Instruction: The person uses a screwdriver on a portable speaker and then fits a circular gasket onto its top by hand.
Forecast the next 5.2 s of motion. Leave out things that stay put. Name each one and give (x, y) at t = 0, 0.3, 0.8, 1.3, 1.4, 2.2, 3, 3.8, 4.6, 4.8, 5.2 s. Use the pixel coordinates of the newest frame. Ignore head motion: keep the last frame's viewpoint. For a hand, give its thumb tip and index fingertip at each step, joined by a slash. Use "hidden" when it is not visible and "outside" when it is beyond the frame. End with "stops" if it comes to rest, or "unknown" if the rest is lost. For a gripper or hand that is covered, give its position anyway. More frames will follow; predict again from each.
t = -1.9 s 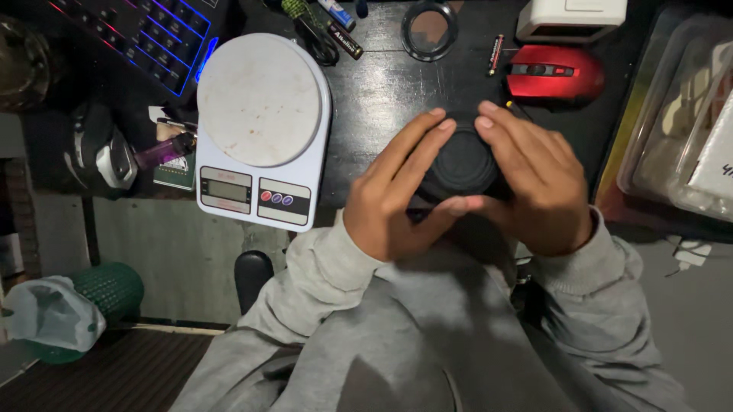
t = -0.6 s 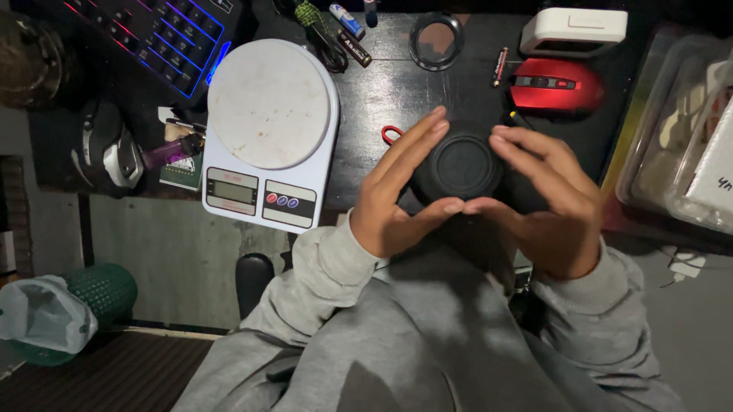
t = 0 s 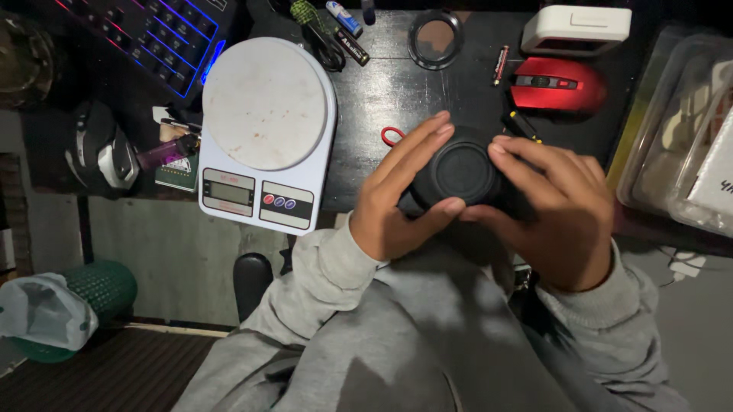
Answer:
black ring gasket: (464, 172) (472, 173) (476, 193) (481, 216) (482, 215) (596, 210) (576, 205) (472, 171) (476, 171) (476, 173) (472, 178)
left hand: (459, 201)/(446, 128) (452, 218)/(441, 126) (460, 226)/(442, 155) (461, 231)/(427, 186) (458, 233)/(430, 185) (467, 205)/(413, 134) (471, 214)/(422, 133) (451, 193)/(450, 158) (447, 192)/(438, 156) (445, 195)/(437, 158) (440, 197)/(432, 162)
right hand: (468, 213)/(497, 151) (475, 206)/(508, 144) (507, 199)/(525, 188) (516, 232)/(533, 220) (516, 228)/(534, 212) (588, 214)/(604, 214) (586, 187)/(604, 178) (520, 154)/(519, 152) (520, 145)/(521, 146) (520, 148)/(520, 148) (517, 152)/(519, 153)

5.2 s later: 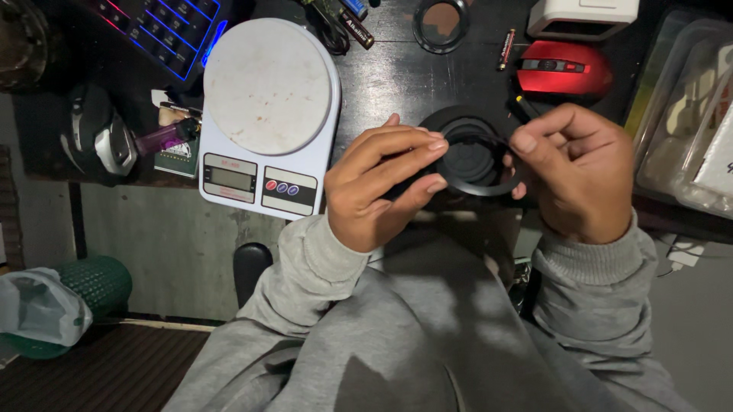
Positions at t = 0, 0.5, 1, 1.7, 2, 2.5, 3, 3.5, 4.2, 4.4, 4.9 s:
black portable speaker: (463, 149) (463, 149) (463, 149) (463, 149) (463, 149) (463, 149) (454, 156) (451, 152) (458, 153) (459, 156) (468, 163)
black ring gasket: (476, 162) (468, 163) (462, 167) (468, 156) (469, 154) (469, 153) (467, 156) (463, 153) (467, 154) (466, 157) (473, 162)
left hand: (445, 181)/(438, 144) (426, 163)/(429, 142) (419, 156)/(427, 133) (426, 170)/(437, 136) (425, 166)/(436, 134) (415, 158)/(421, 127) (442, 182)/(428, 130) (454, 191)/(432, 130) (468, 188)/(443, 124) (462, 191)/(470, 119) (475, 201)/(470, 115)
right hand: (522, 136)/(523, 138) (535, 146)/(512, 152) (524, 170)/(518, 160) (508, 157)/(509, 134) (503, 158)/(511, 135) (500, 163)/(518, 128) (494, 161)/(509, 129) (483, 184)/(511, 135) (489, 186)/(502, 148) (483, 180)/(500, 147) (473, 199)/(508, 137)

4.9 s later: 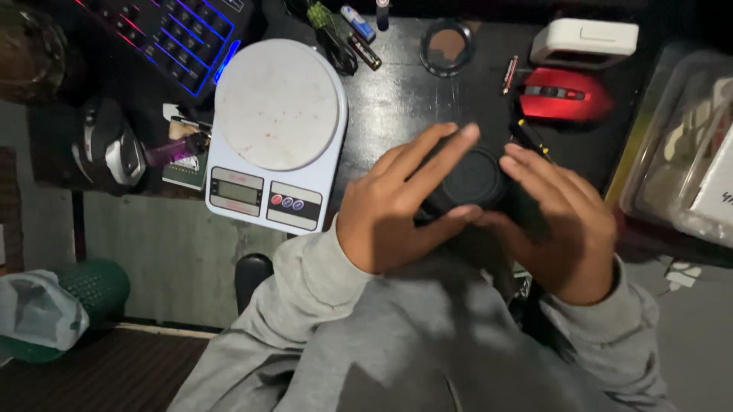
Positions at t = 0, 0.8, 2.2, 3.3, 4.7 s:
black portable speaker: (467, 179) (466, 182) (457, 175) stops
black ring gasket: (472, 177) (469, 184) (466, 92) (459, 112) (459, 112)
glossy black ring cap: (447, 48) (447, 48) (447, 48) (471, 40) (482, 160)
left hand: (474, 216)/(470, 132) (471, 226)/(461, 140) (447, 218)/(421, 133) (450, 230)/(409, 134) (467, 218)/(457, 179)
right hand: (472, 213)/(507, 154) (456, 214)/(480, 140) (484, 126)/(492, 105) (467, 102)/(474, 78) (465, 206)/(479, 193)

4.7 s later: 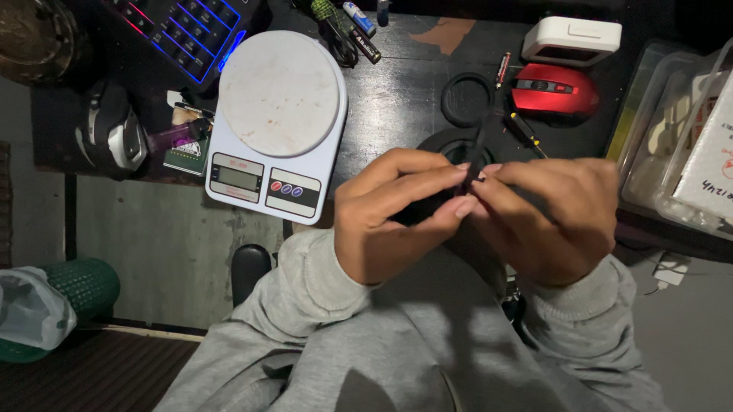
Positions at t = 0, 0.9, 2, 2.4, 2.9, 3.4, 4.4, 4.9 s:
glossy black ring cap: (481, 149) (473, 165) (493, 205) (497, 200) (497, 193) (479, 178) (492, 196) (492, 193)
left hand: (466, 204)/(458, 165) (459, 223)/(451, 182) (471, 267)/(471, 220) (466, 256)/(468, 211) (438, 204)/(456, 179) (426, 179)/(444, 152) (472, 253)/(468, 213) (478, 253)/(475, 214)
right hand: (464, 194)/(478, 179) (497, 190)/(541, 149) (521, 196)/(537, 178) (524, 192)/(541, 179) (544, 202)/(569, 172) (505, 192)/(536, 170) (516, 179)/(522, 173) (509, 178)/(510, 166)

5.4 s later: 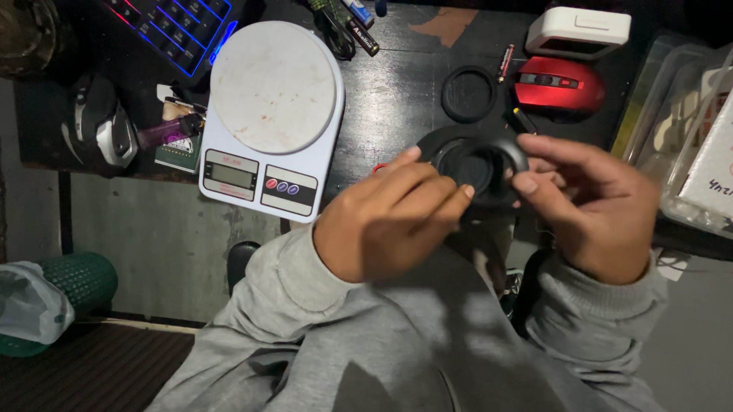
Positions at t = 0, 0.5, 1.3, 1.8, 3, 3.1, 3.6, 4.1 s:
glossy black ring cap: (487, 169) (473, 169) (467, 171) (464, 171) (461, 169) (459, 171) (466, 177) (468, 175)
left hand: (451, 214)/(470, 188) (438, 200)/(439, 141) (446, 204)/(438, 145) (445, 206)/(436, 143) (458, 207)/(438, 125) (460, 200)/(440, 123) (469, 211)/(453, 131) (458, 179)/(437, 127)
right hand: (524, 179)/(532, 141) (498, 206)/(518, 143) (488, 205)/(503, 145) (487, 205)/(500, 146) (485, 201)/(491, 149) (478, 199)/(484, 146) (484, 216)/(497, 149) (506, 177)/(500, 137)

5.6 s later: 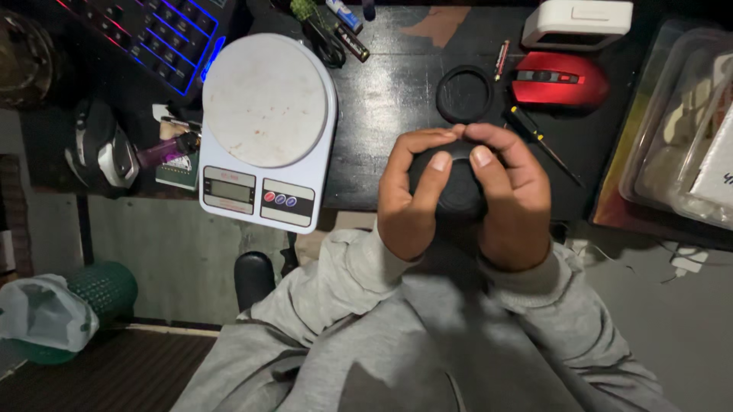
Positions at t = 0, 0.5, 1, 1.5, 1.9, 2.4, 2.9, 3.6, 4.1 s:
black portable speaker: (458, 181) (450, 189) (442, 179) (445, 185) (445, 181) (448, 183) (454, 188) (470, 211) (466, 203)
glossy black ring cap: (459, 187) (458, 189) (484, 200) (488, 205) (485, 201) (484, 206) (492, 209) (493, 211) (487, 208)
left hand: (444, 160)/(449, 148) (466, 230)/(435, 137) (457, 210)/(447, 169) (464, 223)/(438, 156) (458, 218)/(443, 160) (461, 215)/(452, 178) (470, 218)/(460, 175) (478, 253)/(463, 155) (482, 242)/(459, 164)
right hand: (480, 157)/(469, 135) (484, 161)/(491, 155) (457, 232)/(506, 161) (462, 243)/(519, 176) (461, 239)/(522, 177) (455, 239)/(507, 181) (472, 226)/(511, 172) (467, 240)/(505, 166) (487, 227)/(507, 177)

